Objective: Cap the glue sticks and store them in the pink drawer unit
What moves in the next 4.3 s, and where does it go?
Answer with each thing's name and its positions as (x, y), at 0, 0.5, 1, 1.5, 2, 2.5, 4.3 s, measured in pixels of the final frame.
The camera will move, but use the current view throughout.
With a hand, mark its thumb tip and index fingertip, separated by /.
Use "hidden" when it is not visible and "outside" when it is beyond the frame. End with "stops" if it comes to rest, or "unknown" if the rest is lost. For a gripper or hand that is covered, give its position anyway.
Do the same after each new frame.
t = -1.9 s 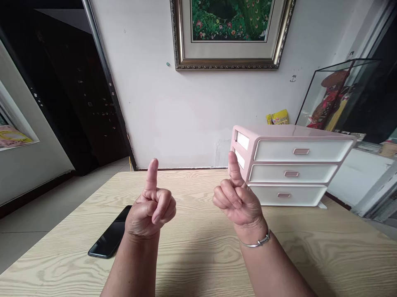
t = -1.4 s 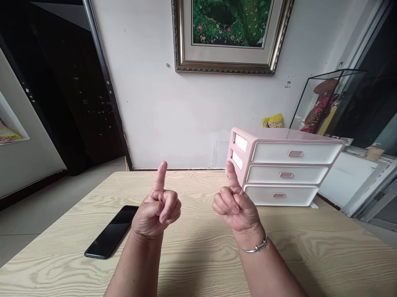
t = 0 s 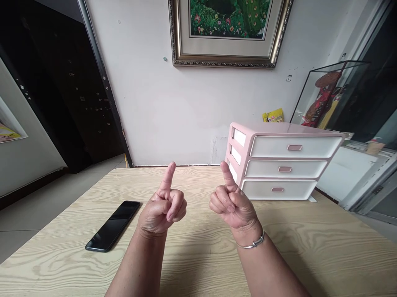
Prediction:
white bottom drawer with pink handle: (278, 190) (278, 190) (278, 190) (278, 190) (286, 199) (294, 210) (299, 209)
left hand: (177, 206)/(173, 164) (175, 203)/(173, 166) (179, 213)/(180, 221) (176, 229)/(172, 240) (175, 227)/(171, 236) (175, 228)/(170, 238) (172, 230)/(172, 236)
right hand: (226, 194)/(218, 163) (223, 193)/(215, 164) (235, 195)/(235, 193) (275, 185)/(271, 191) unknown

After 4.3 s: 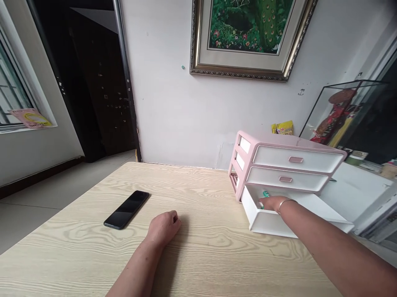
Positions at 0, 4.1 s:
left hand: (176, 220)/(176, 226) (178, 218)/(179, 212)

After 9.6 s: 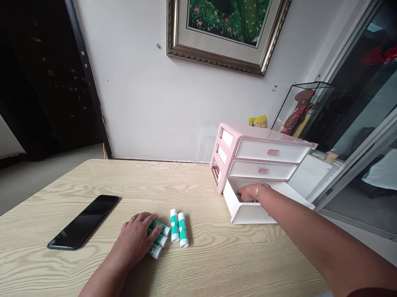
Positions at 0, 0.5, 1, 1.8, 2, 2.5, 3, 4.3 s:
white bottom drawer with pink handle: (268, 208) (268, 208) (268, 208) (268, 208) (268, 208) (268, 208) (269, 208) (256, 189)
green and white glue stick: hidden (247, 187) (231, 197) (199, 217) (190, 223) (189, 227) stops
green and white glue stick: hidden (258, 197) (241, 211) (205, 241) (193, 251) (197, 247) (203, 249) (203, 249)
left hand: (158, 225)/(158, 218) (157, 225)/(158, 218) (157, 224)/(158, 216) (158, 226)/(159, 218) (158, 226)/(159, 219) (157, 226)/(158, 217) (157, 225)/(158, 217) (127, 229)/(125, 230)
right hand: (240, 205)/(241, 200) (255, 194)/(253, 192) unknown

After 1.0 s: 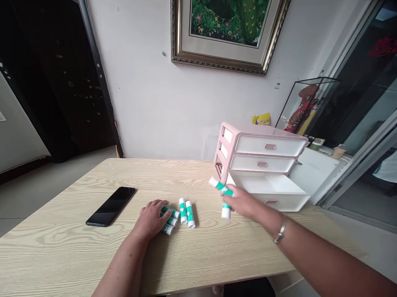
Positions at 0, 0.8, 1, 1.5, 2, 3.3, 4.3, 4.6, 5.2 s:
white bottom drawer with pink handle: (269, 197) (269, 197) (269, 197) (269, 197) (267, 197) (257, 182) stops
green and white glue stick: (166, 229) (166, 229) (166, 229) (166, 229) (166, 229) (166, 229) (168, 232) (166, 228) (159, 215)
green and white glue stick: (170, 212) (170, 212) (170, 212) (170, 212) (170, 212) (170, 212) (179, 217) stops
green and white glue stick: (233, 188) (205, 205) (196, 209) stops
green and white glue stick: (241, 199) (209, 222) (199, 229) (203, 225) (208, 227) stops
left hand: (169, 210)/(169, 204) (170, 211)/(170, 206) (170, 211)/(170, 206) (169, 210)/(169, 205) (169, 210)/(169, 205) (146, 212)/(143, 213) (173, 221)/(183, 208) (164, 212)/(163, 208) (161, 214)/(158, 215)

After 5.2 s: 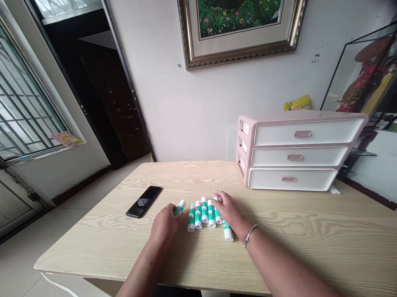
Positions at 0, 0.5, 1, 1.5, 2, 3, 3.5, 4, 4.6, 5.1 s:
green and white glue stick: (177, 210) (206, 204) (206, 209) (179, 195) (165, 205) (168, 207) stops
green and white glue stick: (191, 217) (191, 217) (191, 217) (191, 217) (191, 217) (192, 217) (187, 208) (207, 215) (210, 219) (206, 238)
white glue stick cap: (182, 204) (214, 202) (227, 193) (238, 184) (235, 197) (232, 201) (231, 199) (233, 203) stops
left hand: (181, 210)/(179, 211) (208, 209)/(209, 203) (215, 216)/(215, 216) (183, 195)/(181, 201) (167, 203)/(164, 203) (194, 212)/(189, 216) (188, 211)/(187, 208) (213, 219)/(213, 211) (214, 222)/(211, 233) (210, 228)/(211, 241)
right hand: (214, 199)/(214, 193) (217, 191)/(214, 194) (215, 200)/(208, 203) (235, 186)/(232, 186) (235, 199)/(233, 195) (230, 202)/(229, 198) (227, 196)/(228, 195) (210, 201)/(208, 205) (213, 212)/(207, 215) (209, 223)/(206, 230)

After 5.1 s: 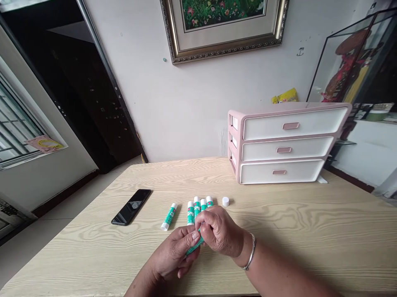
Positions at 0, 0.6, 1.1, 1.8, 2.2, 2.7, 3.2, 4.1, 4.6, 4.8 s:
green and white glue stick: (169, 216) (169, 216) (178, 217) (151, 209) (145, 207) (146, 208) (144, 210) stops
green and white glue stick: (195, 243) (161, 213) (174, 216) (146, 210) (141, 208) (138, 210) (136, 212) stops
green and white glue stick: (190, 214) (190, 214) (190, 214) (190, 214) (190, 214) (190, 214) (189, 214) (196, 212) (199, 216) (200, 217)
white glue stick cap: hidden (226, 188) hidden hidden hidden hidden (232, 198) (228, 200) stops
left hand: (200, 232)/(202, 245) (167, 213)/(167, 213) (178, 216)/(174, 208) (152, 212)/(144, 205) (148, 210)/(139, 205) (153, 206)/(147, 199) (190, 217)/(188, 205) (200, 218)/(203, 208) (205, 220)/(209, 225) (202, 221)/(200, 234)
right hand: (199, 226)/(196, 234) (228, 183)/(224, 182) (231, 185)/(229, 192) (230, 188)/(228, 194) (231, 188)/(230, 194) (234, 190)/(233, 190) (232, 201)/(228, 196) (200, 199)/(199, 204) (206, 205)/(198, 208) (205, 208)/(198, 214)

